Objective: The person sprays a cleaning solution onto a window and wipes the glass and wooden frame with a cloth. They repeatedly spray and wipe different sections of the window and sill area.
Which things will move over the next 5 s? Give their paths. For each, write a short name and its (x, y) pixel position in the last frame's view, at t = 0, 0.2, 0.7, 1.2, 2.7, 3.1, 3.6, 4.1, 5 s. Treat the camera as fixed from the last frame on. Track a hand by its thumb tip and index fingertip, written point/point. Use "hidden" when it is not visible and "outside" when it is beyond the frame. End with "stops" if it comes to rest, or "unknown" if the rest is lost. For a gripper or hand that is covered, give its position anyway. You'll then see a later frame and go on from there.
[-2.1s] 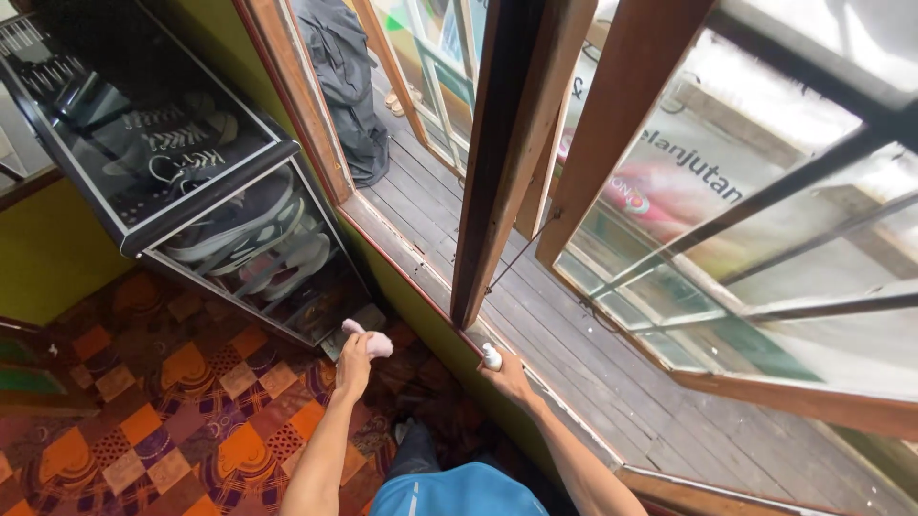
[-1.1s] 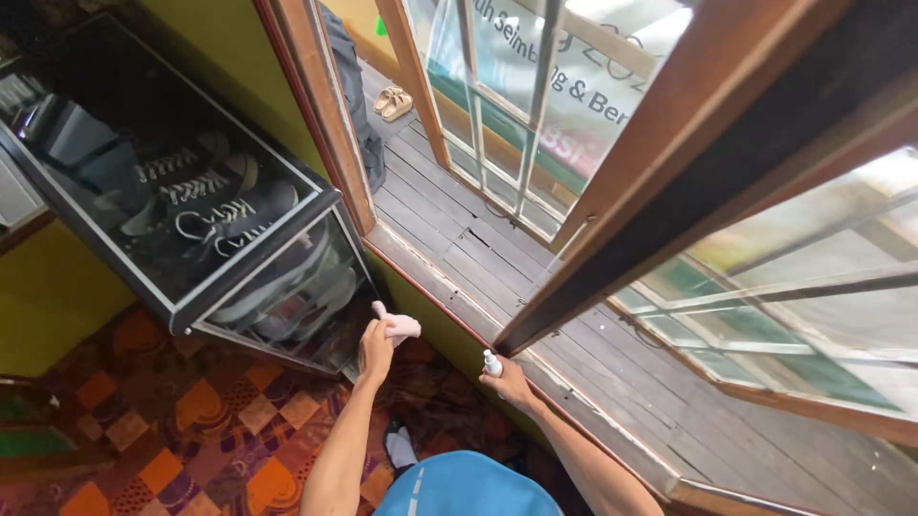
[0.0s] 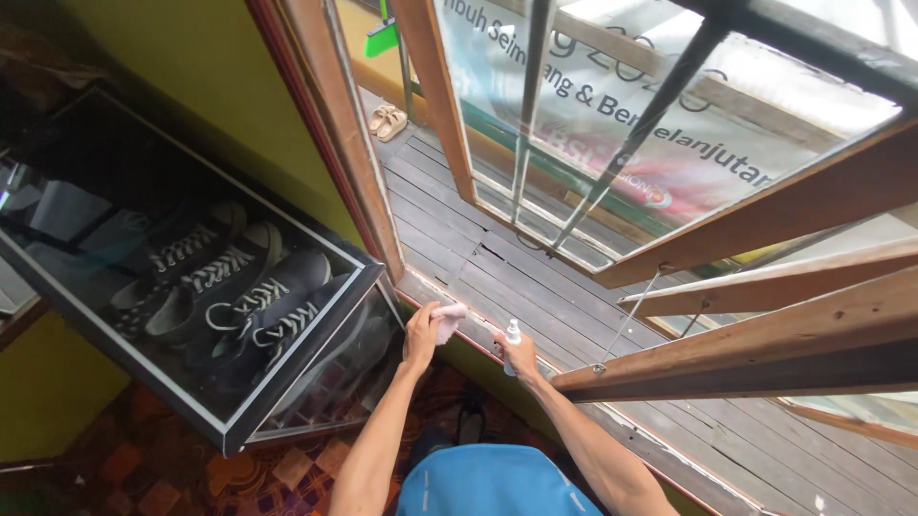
pink cloth: (448, 318) (451, 306) (444, 288) (452, 270) (490, 247) (503, 258) (493, 237) (482, 227) (484, 232)
small white spray bottle: (512, 341) (509, 325) (528, 264) (513, 263) (533, 270) (528, 297) (567, 275) (538, 287) (569, 310)
left hand: (444, 317)/(441, 303) (448, 303)/(441, 290) (439, 281)/(433, 272) (449, 276)/(451, 268) (482, 244)/(489, 241) (490, 248)/(498, 248) (484, 230)/(490, 229) (474, 219)/(482, 213) (475, 225)/(483, 221)
right hand: (492, 332)/(503, 341) (512, 302)/(501, 326) (527, 251)/(515, 258) (516, 238)/(506, 263) (540, 249)/(524, 273) (525, 270)/(520, 300) (581, 259)/(558, 270) (545, 268)/(529, 285) (599, 300)/(572, 295)

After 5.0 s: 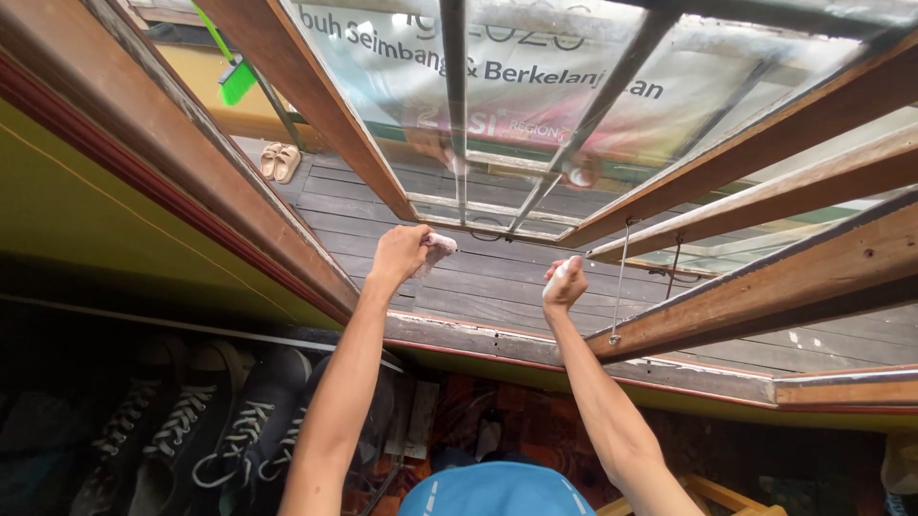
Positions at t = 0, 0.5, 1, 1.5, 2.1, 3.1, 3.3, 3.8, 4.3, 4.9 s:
pink cloth: (438, 248) (439, 251) (442, 256) (435, 267) (426, 271) (408, 259) (401, 243) (405, 216) stops
small white spray bottle: (558, 280) (514, 315) (539, 284) (554, 267) (518, 259) (456, 221) (454, 242) (493, 231) (545, 266) (526, 311)
left hand: (425, 247)/(431, 237) (424, 249)/(431, 240) (427, 253)/(433, 246) (422, 257)/(430, 255) (422, 262)/(424, 255) (389, 242)/(385, 244) (388, 235)/(384, 235) (392, 208)/(379, 210) (393, 208)/(384, 212) (386, 206)/(385, 212)
right hand: (581, 256)/(553, 263) (506, 297)/(502, 316) (535, 265)/(523, 281) (583, 237)/(549, 249) (509, 242)/(503, 262) (436, 211)/(442, 223) (431, 236)/(457, 257) (484, 228)/(479, 228) (559, 243)/(536, 254) (525, 272)/(515, 303)

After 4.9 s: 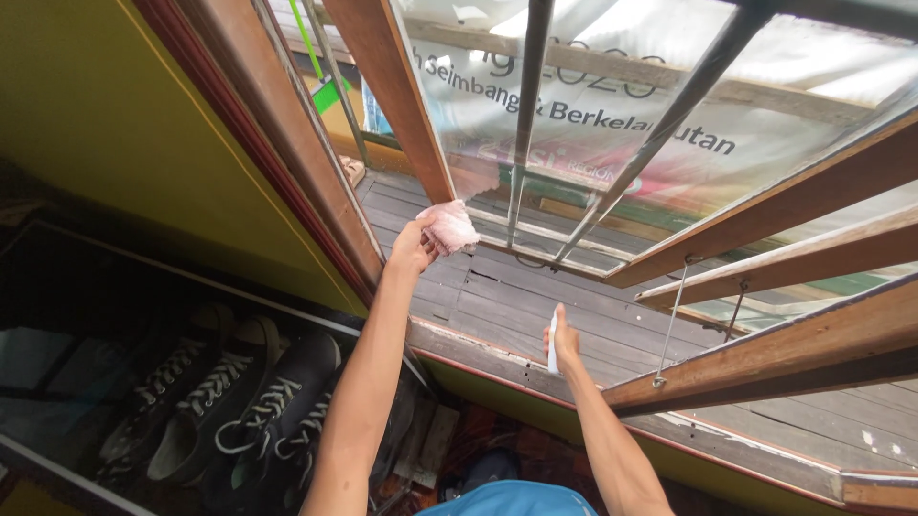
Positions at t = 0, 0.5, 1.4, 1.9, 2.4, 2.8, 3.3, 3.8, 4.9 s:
pink cloth: (449, 226) (456, 226) (454, 224) (451, 225) (454, 224) (455, 225) (462, 229) (459, 235) (462, 193)
small white spray bottle: (554, 344) (556, 306) (518, 332) (498, 350) stops
left hand: (435, 212)/(434, 218) (447, 209)/(443, 214) (447, 206)/(438, 209) (444, 206)/(437, 212) (447, 205)/(439, 211) (447, 205)/(441, 213) (451, 193)/(450, 217) (459, 211)/(447, 221) (451, 167)/(438, 176)
right hand: (560, 305)/(544, 335) (564, 273)/(547, 299) (493, 331)/(502, 334) (480, 352)/(490, 340) (478, 359)/(496, 328) (532, 368)/(553, 334) (657, 282)/(685, 282) (701, 259)/(711, 250) (694, 240)/(709, 226)

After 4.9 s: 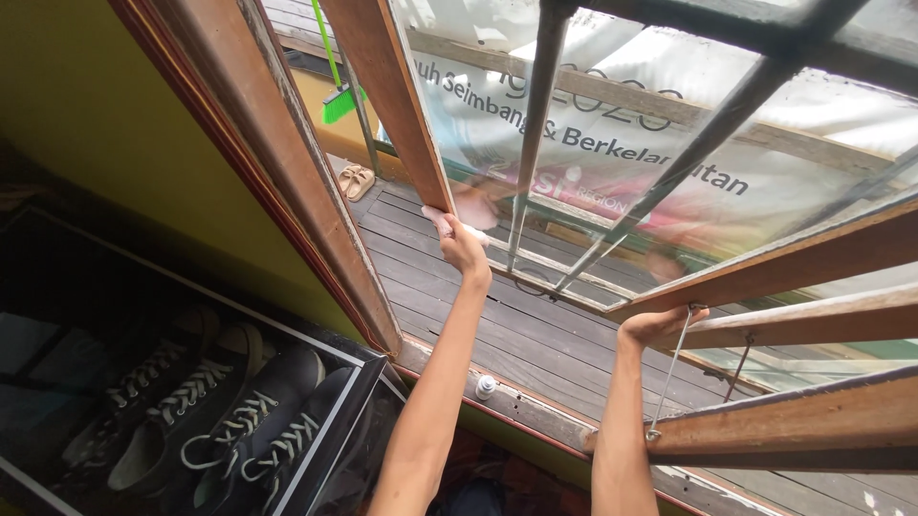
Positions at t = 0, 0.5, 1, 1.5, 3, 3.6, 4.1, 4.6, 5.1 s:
pink cloth: (459, 228) (469, 248) (480, 270) (489, 255) (502, 269) (516, 242) (508, 280) (523, 277) (544, 251)
left hand: (450, 202)/(437, 208) (449, 227)/(461, 238) (458, 250)/(468, 256) (461, 236)/(469, 240) (485, 247)/(502, 244) (482, 220)/(503, 224) (487, 256)/(504, 256) (512, 254)/(526, 257) (522, 228)/(536, 231)
right hand: (688, 299)/(705, 286) (690, 299)/(709, 291) (689, 318)/(704, 315) (685, 308)/(706, 296) (672, 312)/(694, 303) (679, 317)/(702, 317) (667, 330)/(692, 328) stops

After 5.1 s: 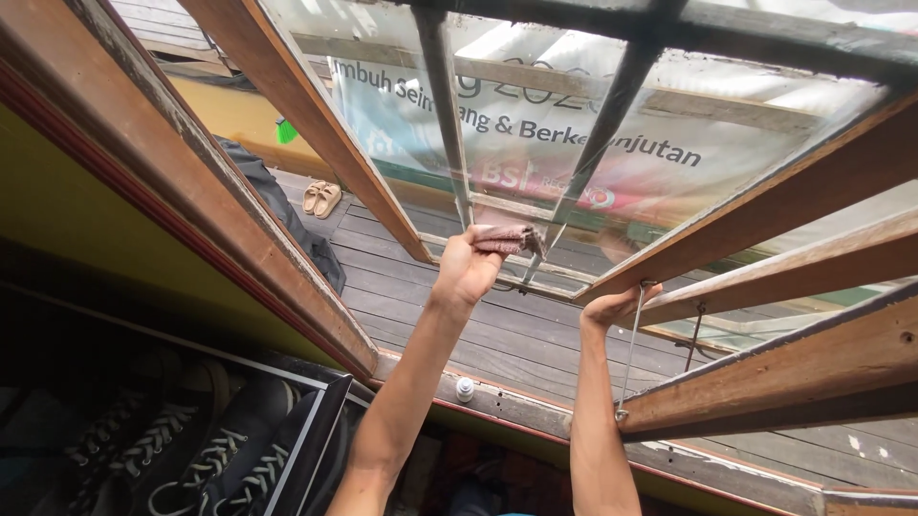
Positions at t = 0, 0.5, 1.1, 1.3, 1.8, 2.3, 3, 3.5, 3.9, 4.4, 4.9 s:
pink cloth: (505, 239) (500, 278) (515, 271) (526, 261) (529, 248) (524, 281) (545, 270) (554, 252) (551, 275) (548, 286) (579, 249)
left hand: (478, 221)/(494, 221) (510, 273)/(503, 264) (509, 261)/(506, 257) (505, 246)/(521, 246) (501, 234)/(515, 235) (513, 260)/(526, 256) (534, 260)/(539, 255) (534, 243)/(538, 241) (536, 267)/(539, 264) (545, 278)/(546, 267) (558, 245)/(565, 240)
right hand: (640, 287)/(657, 281) (636, 291)/(657, 287) (639, 287)/(657, 283) (642, 287)/(660, 282) (645, 279)/(643, 261) (643, 290)/(664, 287) (649, 274)/(643, 259) (645, 280)/(665, 273) (647, 286)/(666, 282) (642, 280)/(661, 272) (655, 268)/(676, 260)

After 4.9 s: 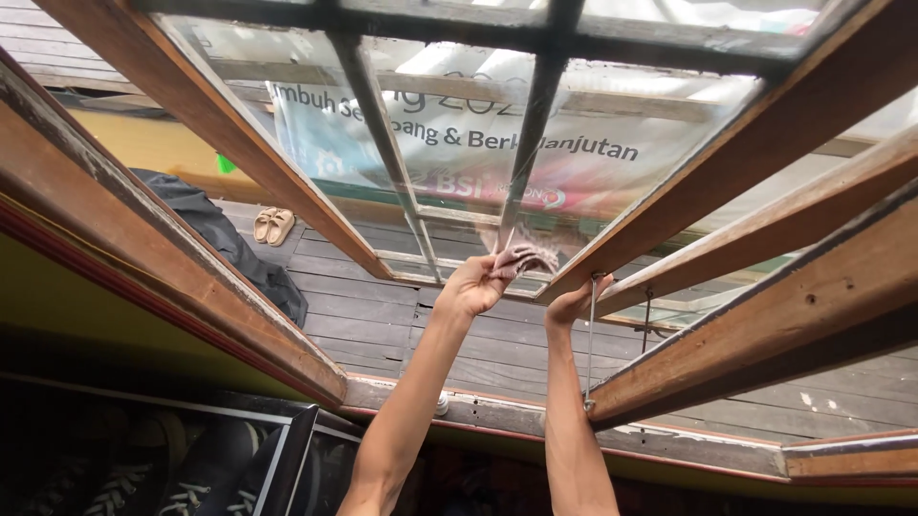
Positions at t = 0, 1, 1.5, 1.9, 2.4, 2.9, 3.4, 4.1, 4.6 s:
pink cloth: (525, 259) (521, 285) (519, 295) (534, 290) (543, 274) (547, 285) (533, 301) (524, 308) (469, 316)
left hand: (505, 257)/(511, 251) (512, 285)/(513, 275) (527, 277)/(525, 277) (519, 279)/(525, 278) (513, 269)/(519, 267) (529, 280)/(527, 275) (523, 296)/(524, 295) (517, 298)/(520, 297) (460, 308)/(454, 312)
right hand: (596, 272)/(615, 263) (596, 280)/(611, 267) (594, 283)/(610, 274) (604, 287)/(622, 277) (613, 297)/(621, 282) (611, 300)/(609, 286) (604, 306)/(613, 291) (602, 303)/(614, 288) (608, 302)/(626, 296)

